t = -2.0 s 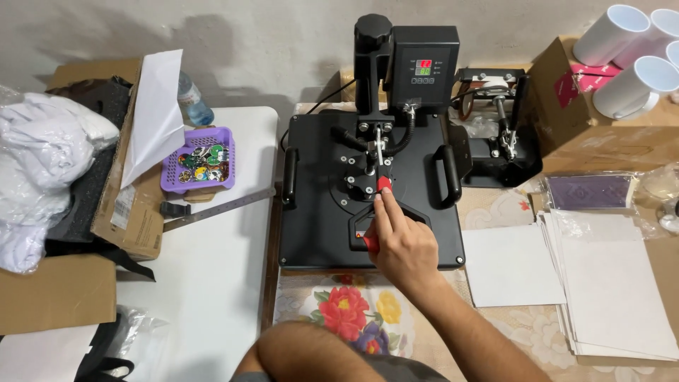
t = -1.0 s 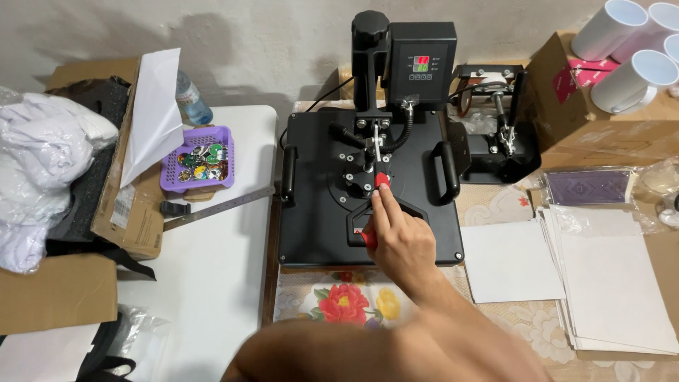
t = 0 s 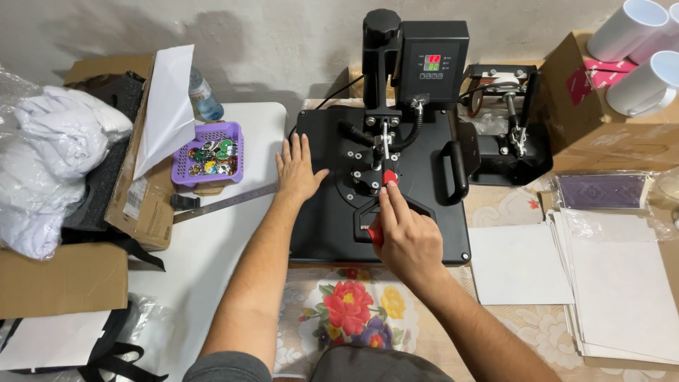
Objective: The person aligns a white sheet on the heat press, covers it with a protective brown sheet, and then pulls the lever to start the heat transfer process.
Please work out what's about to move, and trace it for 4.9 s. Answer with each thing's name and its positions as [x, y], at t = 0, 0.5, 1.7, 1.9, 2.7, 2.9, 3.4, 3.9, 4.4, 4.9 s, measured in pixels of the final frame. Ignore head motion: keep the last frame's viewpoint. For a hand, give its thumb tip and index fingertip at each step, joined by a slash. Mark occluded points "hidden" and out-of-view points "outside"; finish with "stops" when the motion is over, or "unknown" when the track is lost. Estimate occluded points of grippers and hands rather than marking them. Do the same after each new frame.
left hand: [326, 171]/[304, 137] [325, 169]/[304, 138] [315, 174]/[304, 141] [313, 173]/[304, 141] stops

